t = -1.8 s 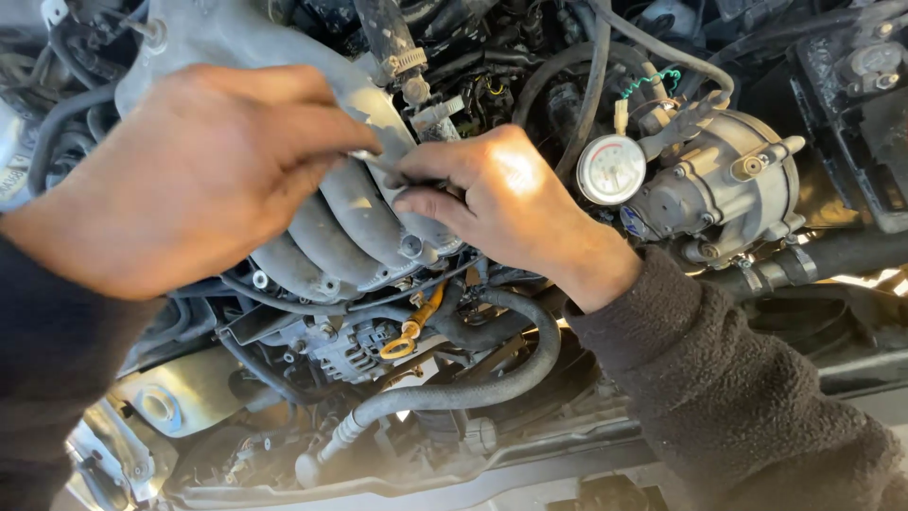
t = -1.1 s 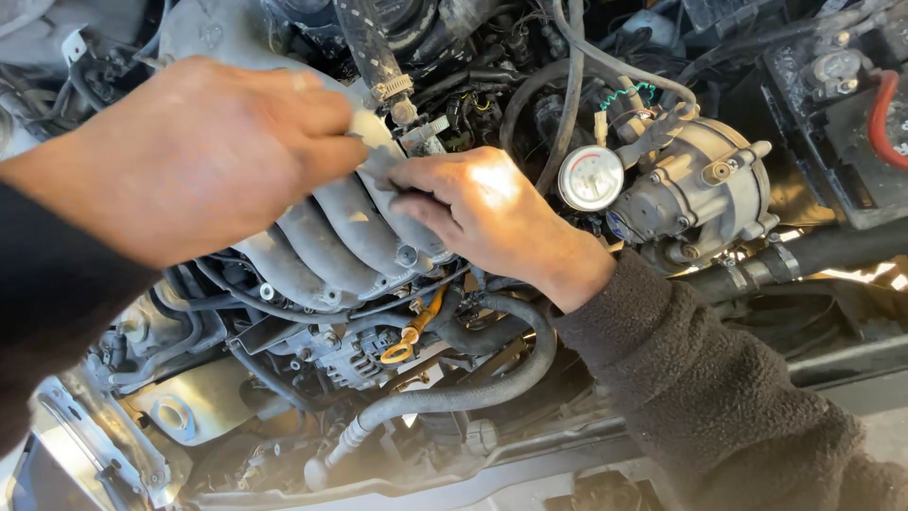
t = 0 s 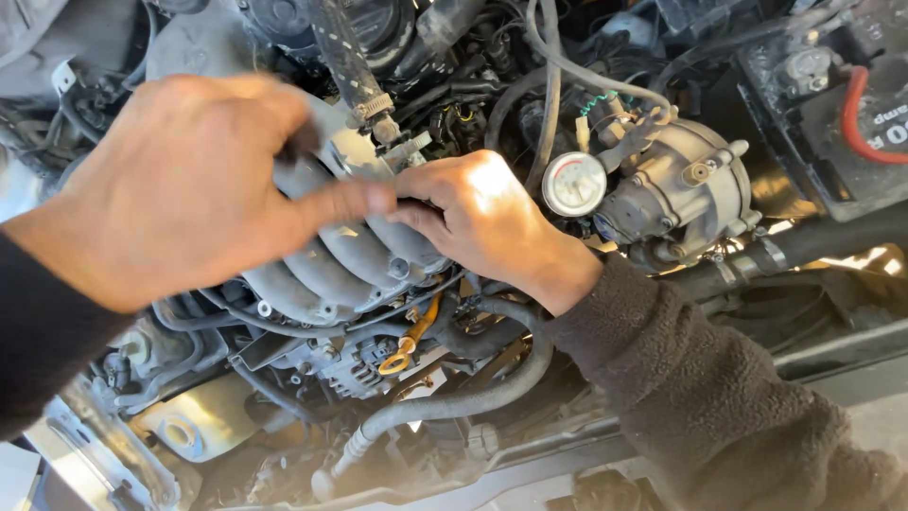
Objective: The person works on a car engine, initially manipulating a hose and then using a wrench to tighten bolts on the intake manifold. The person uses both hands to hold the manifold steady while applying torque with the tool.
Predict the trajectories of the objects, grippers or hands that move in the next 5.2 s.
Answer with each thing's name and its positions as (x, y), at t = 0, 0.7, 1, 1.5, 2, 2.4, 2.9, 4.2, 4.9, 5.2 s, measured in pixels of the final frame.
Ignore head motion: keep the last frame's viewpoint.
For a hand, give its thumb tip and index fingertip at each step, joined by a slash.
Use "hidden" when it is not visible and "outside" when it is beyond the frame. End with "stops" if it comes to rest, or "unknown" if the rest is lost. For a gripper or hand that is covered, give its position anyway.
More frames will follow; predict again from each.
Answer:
long silver L-shaped hex key: (397, 203) (391, 205) (388, 213) (420, 222) (393, 225) (394, 217) (396, 211) (458, 258) (482, 246) (482, 289)
left hand: (377, 208)/(344, 164) (361, 230)/(345, 235) (332, 223)/(333, 177) (352, 240)/(360, 227) (304, 253)/(327, 233) (336, 239)/(354, 194) (393, 223)/(340, 256) (405, 264)/(415, 246) (437, 264)/(429, 256) (433, 262)/(442, 244)
right hand: (389, 219)/(392, 197) (398, 236)/(400, 205) (397, 239)/(401, 215) (397, 240)/(398, 205) (387, 250)/(405, 218) (400, 244)/(400, 216) (406, 236)/(409, 207) (484, 269)/(498, 253) (498, 249)/(503, 236) (491, 309)/(508, 297)

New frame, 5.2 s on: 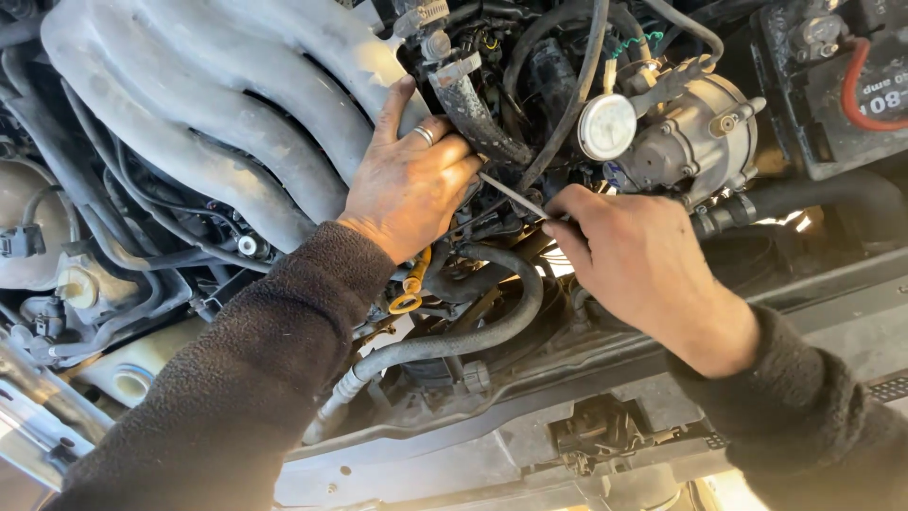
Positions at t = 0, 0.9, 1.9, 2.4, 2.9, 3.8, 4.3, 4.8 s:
long silver L-shaped hex key: (531, 206) (516, 253) (479, 227) (292, 260) (303, 245) (297, 315) (249, 298) (213, 257)
left hand: (467, 180)/(478, 159) (472, 186)/(480, 160) (459, 195)/(461, 175) (236, 273)/(230, 267) (265, 259)/(255, 266) (256, 269)/(257, 268) (254, 313)/(246, 307) (204, 260)/(202, 249)
right hand: (550, 224)/(565, 212) (524, 270)/(526, 303) (476, 236)/(469, 265) (342, 261)/(347, 242) (343, 250)/(350, 236) (302, 355)/(322, 348) (253, 271)/(239, 258) (247, 274)/(246, 262)

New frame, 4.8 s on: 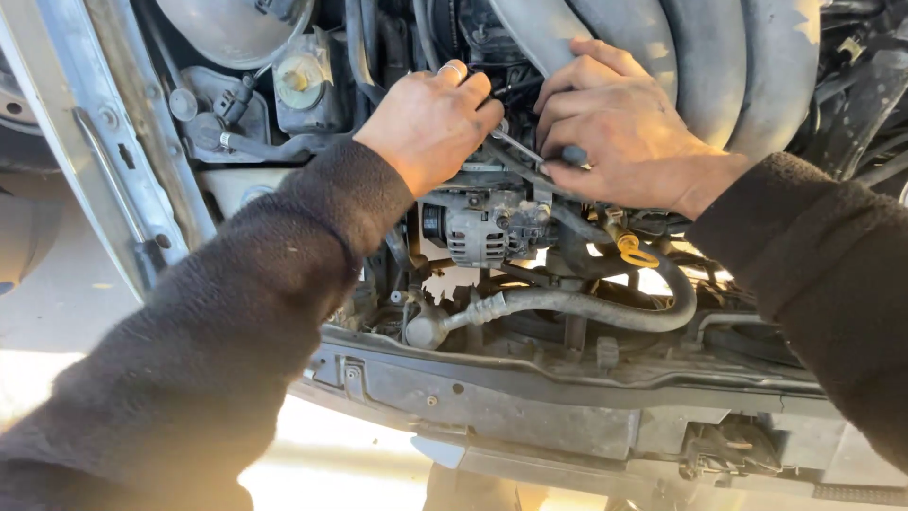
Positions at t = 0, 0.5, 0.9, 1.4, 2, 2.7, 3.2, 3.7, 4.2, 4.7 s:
long silver L-shaped hex key: (505, 138) (494, 201) (511, 219) (526, 225) (534, 228) (483, 144) (489, 209) (538, 233) (550, 250) (493, 145)
left hand: (472, 134)/(479, 122) (475, 223)/(468, 223) (509, 237)/(495, 242) (534, 237)/(520, 243) (542, 237)/(528, 251) (452, 142)/(456, 135) (481, 223)/(470, 224) (550, 239)/(534, 250) (562, 234)/(553, 251) (476, 139)/(466, 135)
right hand: (552, 175)/(557, 163) (545, 173)/(539, 157) (545, 167)/(540, 162) (543, 166)/(535, 163) (547, 172)/(531, 167) (536, 175)/(537, 159) (539, 176)/(529, 161) (537, 174)/(525, 163) (551, 177)/(525, 172) (540, 182)/(537, 160)

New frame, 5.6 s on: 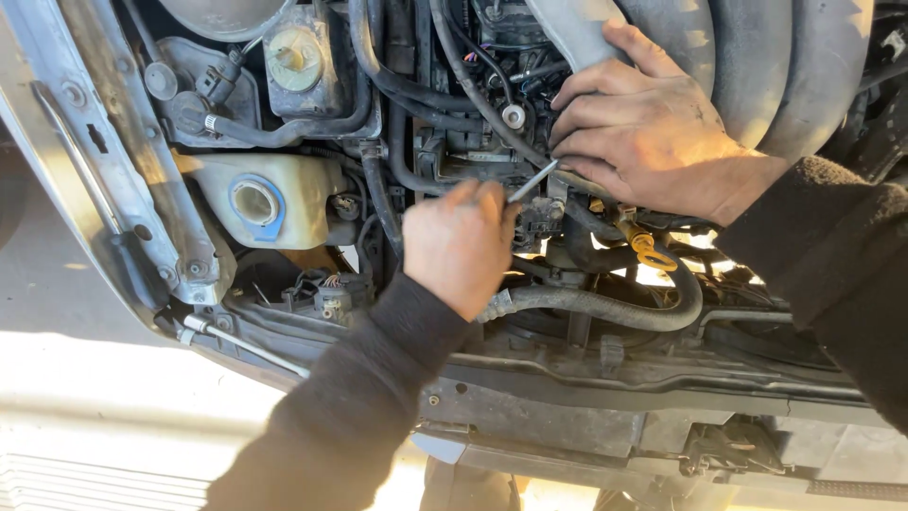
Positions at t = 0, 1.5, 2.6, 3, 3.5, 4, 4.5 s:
long silver L-shaped hex key: (512, 197) (613, 228) (506, 139) (504, 139) (524, 218) (555, 240) (582, 254)
left hand: (515, 206)/(494, 211) (641, 194)/(654, 201) (479, 143)/(481, 131) (469, 145)/(479, 129) (525, 230)/(508, 235) (564, 248)/(553, 260) (592, 234)/(587, 258)
right hand: (571, 173)/(566, 155) (573, 181)/(561, 168) (570, 174)/(570, 161) (566, 155)/(570, 142) (573, 174)/(563, 158) stops

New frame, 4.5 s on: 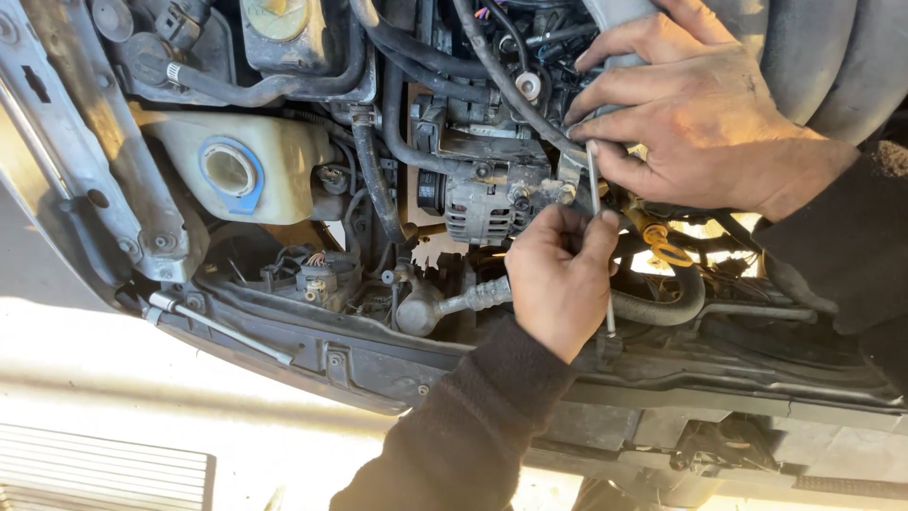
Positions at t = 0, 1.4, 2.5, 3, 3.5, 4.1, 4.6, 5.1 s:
long silver L-shaped hex key: (600, 234) (533, 179) (610, 248) (533, 125) (541, 174) (600, 233) (622, 241) (542, 165)
left hand: (611, 212)/(603, 238) (533, 191)/(510, 194) (615, 212)/(609, 235) (536, 137)/(508, 127) (542, 182)/(512, 187) (606, 213)/(603, 232) (622, 208)/(629, 230) (554, 162)/(530, 157)
right hand: (601, 148)/(590, 136) (598, 154)/(584, 131) (581, 154)/(592, 137) (603, 160)/(609, 142) (604, 156)/(596, 141) (601, 155)/(587, 138) (617, 150)/(601, 143) (612, 164)/(607, 150)

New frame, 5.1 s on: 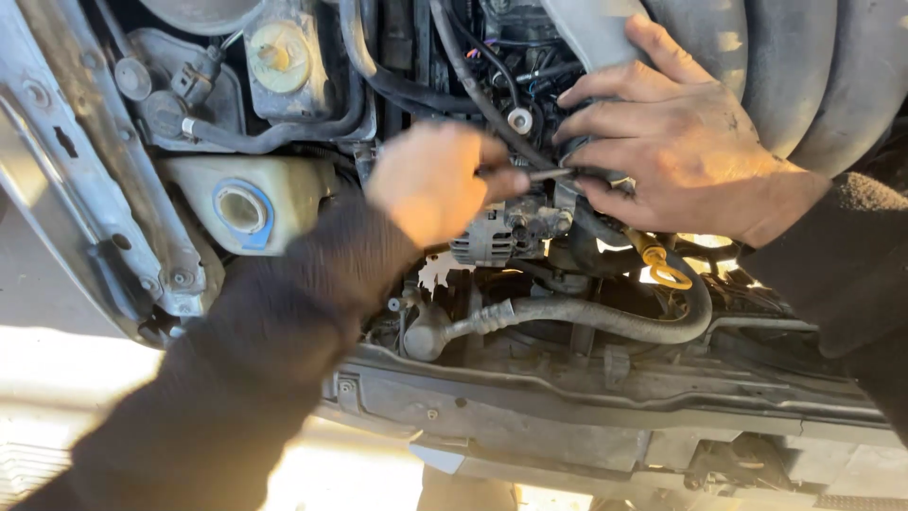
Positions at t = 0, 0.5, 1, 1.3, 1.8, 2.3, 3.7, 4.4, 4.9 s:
long silver L-shaped hex key: (522, 177) (518, 162) (537, 199) (525, 140) (530, 189) (609, 256) (531, 173) (551, 214) (539, 167)
left hand: (534, 174)/(513, 169) (526, 165)/(498, 161) (543, 204)/(522, 213) (532, 149)/(510, 130) (537, 191)/(509, 198) (599, 213)/(608, 230) (542, 168)/(523, 164) (563, 210)/(546, 223) (550, 173)/(534, 147)
right hand: (588, 175)/(582, 162) (582, 172)/(578, 157) (589, 177)/(582, 164) (585, 172)/(585, 160) (585, 178)/(577, 159) (592, 176)/(578, 165) (594, 177)/(587, 164) (599, 189)/(586, 180) (598, 186)/(593, 167)

